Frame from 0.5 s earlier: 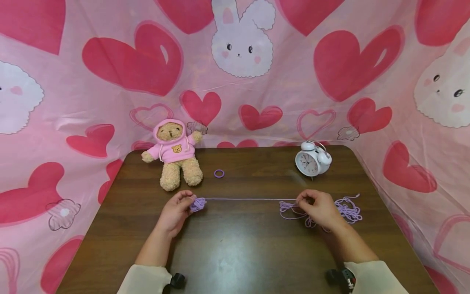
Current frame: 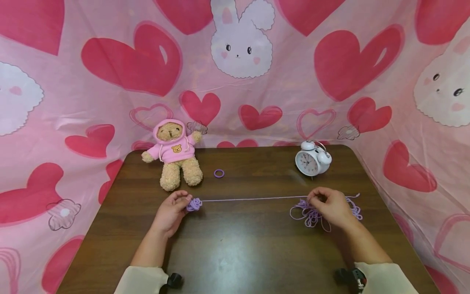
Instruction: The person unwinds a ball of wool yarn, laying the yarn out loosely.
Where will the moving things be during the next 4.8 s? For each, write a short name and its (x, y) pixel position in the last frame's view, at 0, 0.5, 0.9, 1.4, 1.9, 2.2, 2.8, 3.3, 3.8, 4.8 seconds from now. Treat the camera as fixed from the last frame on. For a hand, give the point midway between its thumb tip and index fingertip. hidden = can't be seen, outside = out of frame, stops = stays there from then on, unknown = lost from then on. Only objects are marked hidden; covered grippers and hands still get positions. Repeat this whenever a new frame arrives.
purple wool yarn: (195, 204) (188, 203) (182, 206) (183, 205) (180, 204) (173, 200) (167, 206) (170, 205) (173, 204) (180, 203)
left hand: (187, 198) (179, 198) (176, 198) (174, 198) (170, 197) (162, 196) (156, 196) (161, 195) (163, 195) (171, 194)
right hand: (312, 200) (326, 198) (339, 195) (352, 194) (361, 194) (367, 196) (375, 199) (359, 206) (359, 205) (322, 195)

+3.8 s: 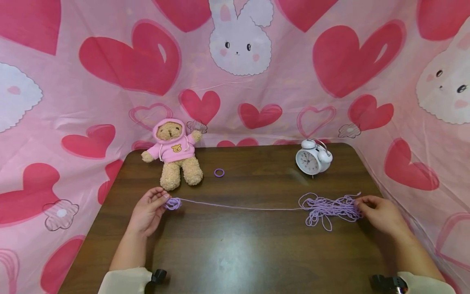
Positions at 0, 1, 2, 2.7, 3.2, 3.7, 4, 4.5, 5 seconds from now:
purple wool yarn: (173, 203) (180, 202) (198, 202) (216, 205) (222, 208) (223, 208) (222, 209) (220, 205) (213, 205)
left hand: (163, 195) (171, 194) (191, 192) (209, 195) (216, 196) (218, 197) (217, 198) (211, 197) (203, 196)
right hand: (361, 204) (322, 194) (278, 196) (250, 204) (234, 208) (230, 209) (234, 207) (247, 200) (260, 197)

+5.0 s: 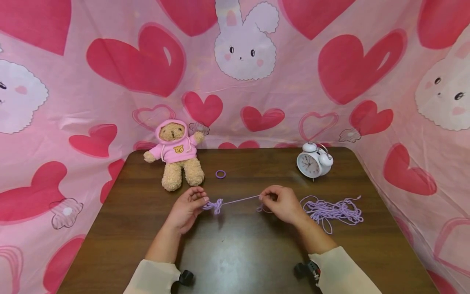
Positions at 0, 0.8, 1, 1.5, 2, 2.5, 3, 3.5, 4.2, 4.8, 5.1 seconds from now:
purple wool yarn: (215, 206) (201, 208) (200, 206) (196, 208) (191, 207) (184, 208) (180, 207) (173, 206) stops
left hand: (204, 197) (196, 196) (195, 196) (191, 196) (185, 195) (178, 196) (173, 196) (169, 196) (163, 198) stops
right hand: (261, 199) (284, 193) (290, 192) (309, 192) (328, 192) (345, 192) (361, 193) (373, 197) (369, 205) (360, 209) (360, 209)

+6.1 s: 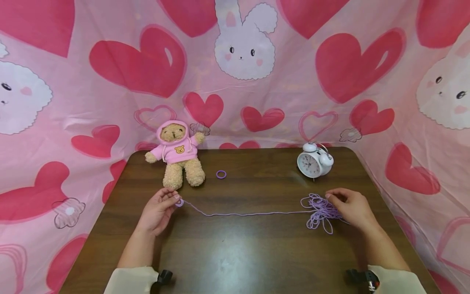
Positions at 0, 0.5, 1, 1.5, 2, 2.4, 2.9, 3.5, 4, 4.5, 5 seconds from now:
purple wool yarn: (179, 203) (188, 202) (200, 204) (211, 207) (214, 208) (214, 208) (213, 208) (212, 208) (216, 204) (235, 203) (258, 202)
left hand: (174, 195) (183, 195) (196, 197) (206, 199) (210, 201) (208, 201) (207, 201) (202, 202) (195, 201) (189, 201) (185, 200)
right hand: (329, 196) (303, 192) (276, 197) (252, 204) (228, 210) (218, 212) (220, 210) (230, 205) (242, 201) (256, 199) (271, 199)

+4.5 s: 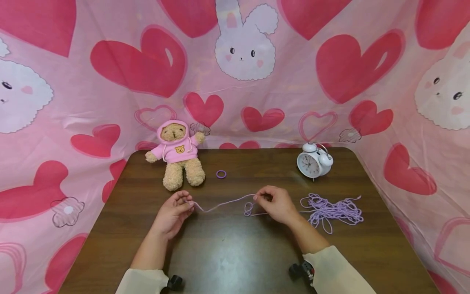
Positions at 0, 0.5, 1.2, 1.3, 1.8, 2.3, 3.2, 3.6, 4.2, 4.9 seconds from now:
purple wool yarn: (235, 203) (257, 202) (280, 204) (284, 204) (295, 206) (309, 208) (326, 210) (329, 211) stops
left hand: (189, 201) (185, 200) (184, 201) (183, 201) (185, 202) (200, 201) (234, 201) (252, 199) (272, 196) (287, 202)
right hand: (256, 199) (271, 198) (292, 195) (294, 195) (308, 194) (327, 196) (365, 196) (389, 199) (407, 203) (391, 208)

